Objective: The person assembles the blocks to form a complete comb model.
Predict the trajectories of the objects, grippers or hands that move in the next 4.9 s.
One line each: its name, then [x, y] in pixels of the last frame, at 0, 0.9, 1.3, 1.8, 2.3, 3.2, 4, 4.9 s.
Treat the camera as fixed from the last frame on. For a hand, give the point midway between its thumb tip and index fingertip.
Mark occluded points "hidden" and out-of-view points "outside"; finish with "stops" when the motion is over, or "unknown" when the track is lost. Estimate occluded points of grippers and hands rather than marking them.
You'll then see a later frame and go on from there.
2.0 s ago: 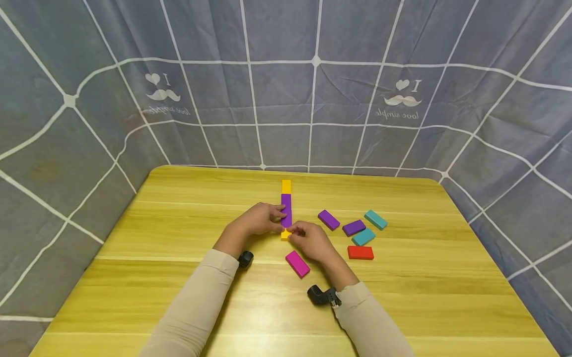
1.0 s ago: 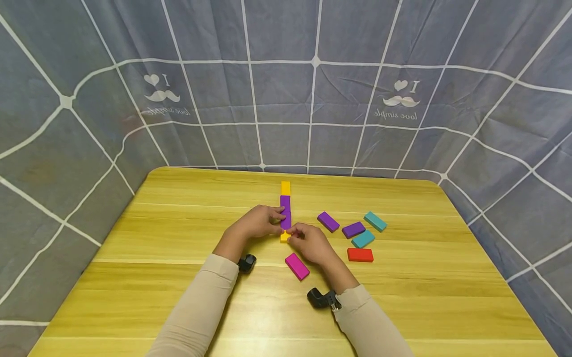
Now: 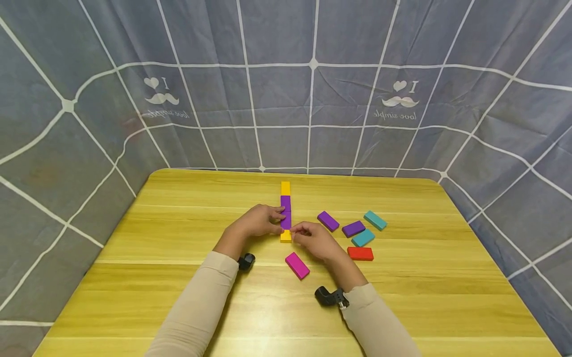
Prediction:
magenta rectangular block: [298, 266] [298, 266] [298, 267] [297, 267] [293, 265] [291, 258] [288, 255] [288, 252]
right hand: [288, 236] [301, 257] [298, 264] [295, 265] [292, 265] [289, 261] [286, 256] [285, 253]

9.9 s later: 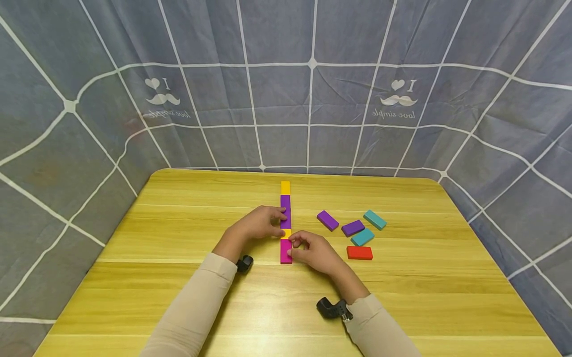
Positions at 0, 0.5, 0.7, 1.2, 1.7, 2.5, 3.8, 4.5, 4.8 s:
red rectangular block: [359, 253] [359, 253] [359, 253] [359, 253] [359, 253] [358, 252] [346, 260] [338, 260] [335, 262]
left hand: [282, 228] [281, 228] [282, 230] [281, 236] [285, 242] stops
right hand: [284, 247] [287, 239] [295, 237] [338, 237] [360, 239] [357, 248] [345, 256] [336, 256] [333, 258]

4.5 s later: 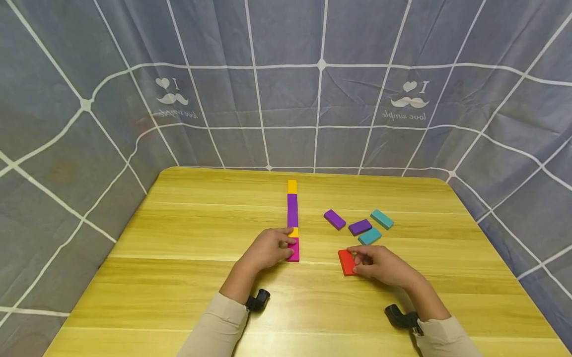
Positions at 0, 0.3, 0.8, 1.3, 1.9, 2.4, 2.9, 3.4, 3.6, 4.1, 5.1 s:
red rectangular block: [347, 262] [344, 264] [334, 264] [328, 265] [317, 271] [306, 278] [300, 279] [297, 277] stops
right hand: [347, 260] [343, 262] [334, 264] [326, 266] [315, 272] [304, 279] [299, 281] [296, 280] stops

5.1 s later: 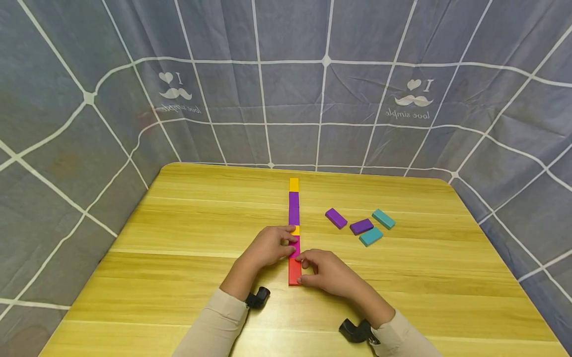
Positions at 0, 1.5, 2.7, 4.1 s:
left hand: [293, 246] [286, 225] [292, 203] [290, 200]
right hand: [295, 274] [384, 217] [387, 215] [378, 213]

